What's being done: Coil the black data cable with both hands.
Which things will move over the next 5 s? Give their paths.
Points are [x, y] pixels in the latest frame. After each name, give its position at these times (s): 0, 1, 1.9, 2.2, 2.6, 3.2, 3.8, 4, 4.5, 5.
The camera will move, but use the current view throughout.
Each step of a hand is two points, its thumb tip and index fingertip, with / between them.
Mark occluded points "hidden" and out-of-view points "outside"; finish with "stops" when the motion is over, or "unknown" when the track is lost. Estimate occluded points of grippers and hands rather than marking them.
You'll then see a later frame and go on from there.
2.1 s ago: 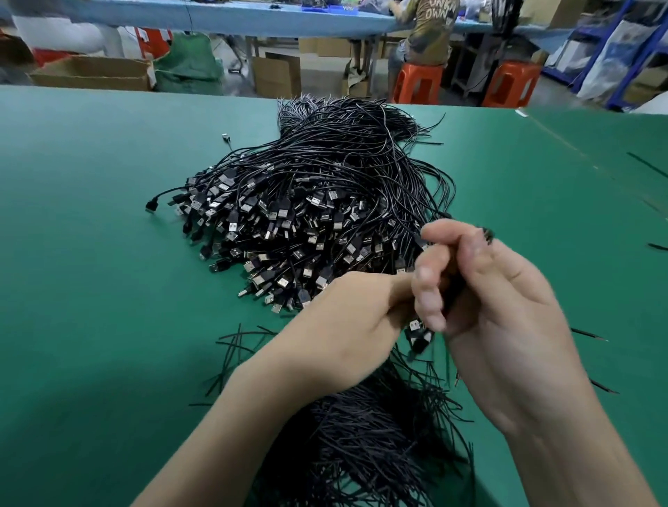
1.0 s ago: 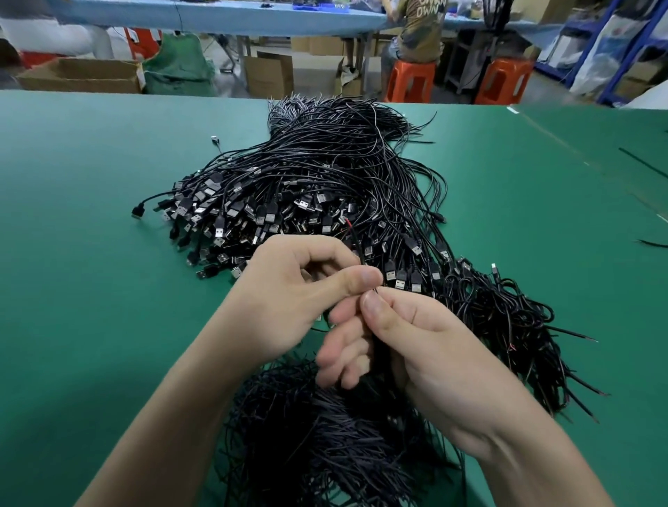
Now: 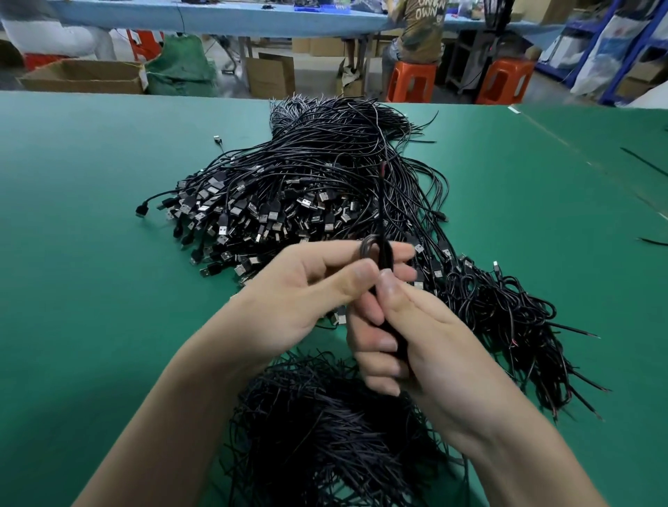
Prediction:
black USB data cable: [384, 287] [401, 290] [395, 288] [385, 287] [380, 287] [390, 272] [399, 265] [399, 266] [400, 256] [399, 256]
black twist tie: hidden hidden hidden hidden hidden hidden [331, 369] [335, 300] [389, 263] [392, 262]
left hand: [373, 262]/[407, 253] [386, 268]/[406, 254] [385, 260]/[380, 305] [389, 259]/[387, 303] [377, 253]/[385, 271] [343, 396]/[341, 384] [336, 361]/[324, 364] [339, 302]/[336, 315] [370, 259]/[388, 263] [389, 270]/[390, 253]
right hand: [374, 269]/[376, 324] [401, 246]/[365, 292] [390, 262]/[381, 316] [386, 260]/[384, 324] [379, 269]/[371, 323] [391, 267]/[388, 312] [398, 262]/[408, 306] [396, 265]/[399, 311] [405, 257]/[392, 303] [405, 250]/[393, 303]

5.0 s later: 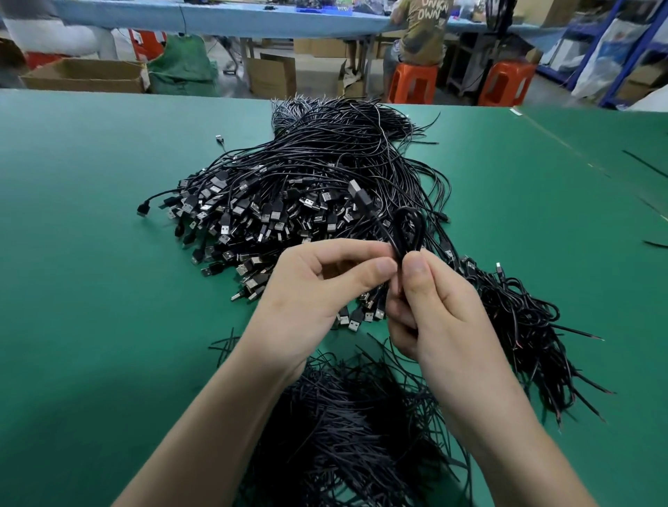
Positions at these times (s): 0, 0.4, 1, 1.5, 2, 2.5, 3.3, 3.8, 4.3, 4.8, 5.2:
black USB data cable: [405, 256] [407, 276] [402, 268] [400, 265] [400, 285] [408, 270] [397, 283] [415, 281] [415, 274] [421, 264] [418, 280]
black twist tie: [398, 261] [411, 274] [410, 264] [408, 262] [400, 275] [406, 279] [401, 281] [415, 290] [421, 271] [421, 272] [418, 282]
left hand: [394, 270]/[395, 253] [400, 262]/[391, 297] [394, 258]/[411, 285] [395, 255]/[402, 285] [404, 276]/[368, 314] [385, 272]/[414, 265] [392, 294]/[386, 227] [398, 285]/[422, 261] [423, 292]/[410, 242] [411, 280]/[393, 192] [393, 268]/[427, 246]
right hand: [411, 249]/[399, 303] [403, 261]/[389, 314] [399, 282]/[411, 318] [394, 272]/[397, 316] [404, 272]/[414, 278] [424, 264]/[432, 276] [405, 264]/[421, 292] [412, 270]/[421, 281] [429, 252]/[433, 275] [420, 266]/[439, 278] [410, 277]/[425, 273]

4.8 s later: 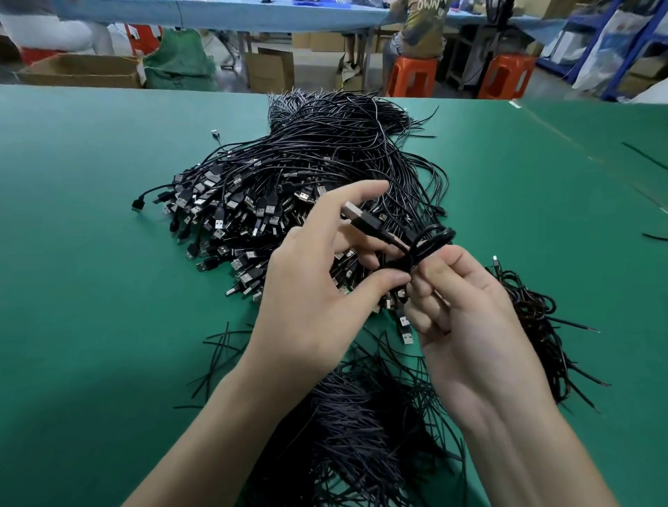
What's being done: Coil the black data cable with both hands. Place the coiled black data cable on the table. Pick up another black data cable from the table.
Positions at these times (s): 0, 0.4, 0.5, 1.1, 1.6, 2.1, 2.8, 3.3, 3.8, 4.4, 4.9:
black USB data cable: [412, 255] [408, 271] [412, 274] [393, 270] [392, 268] [509, 267] [517, 285] stops
black USB data cable: hidden hidden hidden hidden hidden hidden [348, 219] [449, 332] [404, 282] [450, 281] [384, 297]
black twist tie: [413, 264] [410, 274] [411, 276] [396, 275] [392, 270] hidden hidden hidden hidden hidden hidden
left hand: [403, 272]/[384, 183] [386, 260]/[419, 237] [384, 275]/[417, 251] [391, 289]/[380, 223] [367, 268]/[398, 249] [322, 207]/[336, 183] [337, 233]/[343, 223] [403, 416]/[419, 387] [352, 271]/[406, 230] [404, 290]/[413, 318] [378, 224]/[346, 270]
right hand: [414, 258]/[432, 270] [402, 269]/[417, 265] [399, 270]/[417, 267] [404, 258]/[407, 271] [409, 249]/[385, 256] [470, 267]/[474, 248] [405, 261]/[381, 265] [414, 249]/[358, 272] [404, 241]/[388, 284] [465, 224]/[418, 239] [401, 254]/[345, 344]

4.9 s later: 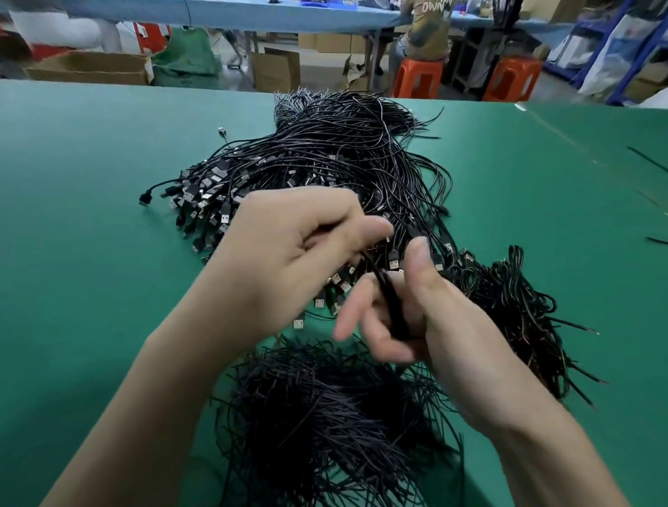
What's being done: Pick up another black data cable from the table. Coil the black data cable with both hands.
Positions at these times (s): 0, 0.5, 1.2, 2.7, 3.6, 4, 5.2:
black USB data cable: [386, 287] [447, 261] [462, 262] [363, 279] [373, 279] [381, 272] [351, 316]
left hand: [381, 216]/[349, 261] [419, 288]/[399, 322] [406, 292]/[424, 318] [375, 237]/[357, 254] [378, 239]/[396, 233] [383, 252]/[403, 237] [356, 311]/[327, 344]
right hand: [403, 245]/[347, 332] [456, 226]/[419, 252] [477, 215]/[435, 217] [367, 260]/[355, 273] [372, 264]/[356, 296] [378, 261]/[367, 292] [347, 319]/[351, 330]

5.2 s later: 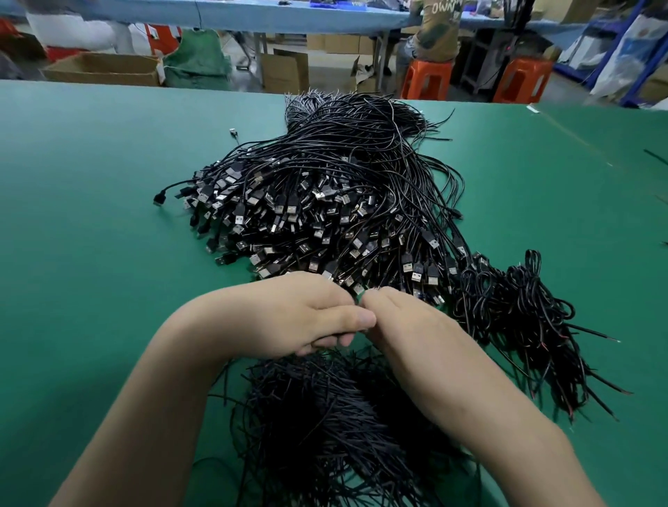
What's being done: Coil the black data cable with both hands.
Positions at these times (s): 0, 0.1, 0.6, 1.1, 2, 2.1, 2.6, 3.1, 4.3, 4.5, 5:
black USB data cable: [367, 319] [369, 315] [410, 261] [412, 257] [396, 286] [402, 278] [447, 245] [428, 247] [417, 253] [418, 258] [418, 252]
black twist tie: hidden hidden hidden hidden hidden hidden hidden [372, 336] [412, 256] [425, 267] [423, 251]
left hand: [373, 315]/[343, 347] [372, 303]/[344, 336] [408, 250]/[404, 312] [406, 251]/[409, 260] [389, 270]/[397, 277] [392, 260]/[402, 273] [413, 291]/[425, 300] [373, 328]/[371, 331] [402, 259]/[406, 269] [406, 262]/[408, 287] [402, 250]/[409, 275]
right hand: [362, 322]/[367, 333] [361, 317]/[368, 320] [415, 248]/[366, 258] [407, 250]/[363, 249] [392, 269]/[383, 326] [398, 262]/[384, 312] [442, 244]/[439, 292] [428, 253]/[426, 300] [417, 252]/[410, 301] [415, 260]/[417, 307] [413, 258]/[411, 303]

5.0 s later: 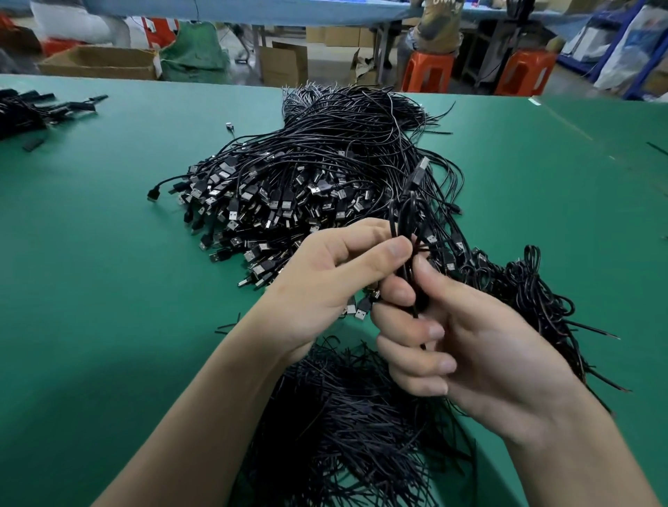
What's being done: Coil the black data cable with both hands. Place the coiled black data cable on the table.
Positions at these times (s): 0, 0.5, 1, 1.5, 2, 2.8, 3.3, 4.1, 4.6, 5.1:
black USB data cable: [411, 249] [393, 246] [415, 267] [449, 252] [437, 240] [446, 255] [418, 283] [420, 280] [505, 254] [504, 285]
black twist tie: [416, 248] [405, 244] [420, 261] [444, 266] [437, 254] [443, 266] [425, 262] [418, 280] hidden hidden
left hand: [396, 247]/[404, 273] [395, 238]/[394, 267] [413, 261]/[426, 285] [411, 251]/[443, 244] [427, 265]/[435, 207] [421, 273]/[446, 224] [418, 264]/[418, 271] [394, 267]/[425, 256] [352, 222]/[372, 200] [334, 192]/[333, 193]
right hand: [406, 255]/[403, 303] [391, 257]/[367, 287] [428, 245]/[435, 260] [449, 241]/[457, 251] [437, 245]/[447, 265] [439, 255]/[455, 255] [432, 243]/[432, 263] [414, 263]/[407, 267] [503, 261]/[494, 250] [466, 276]/[469, 275]

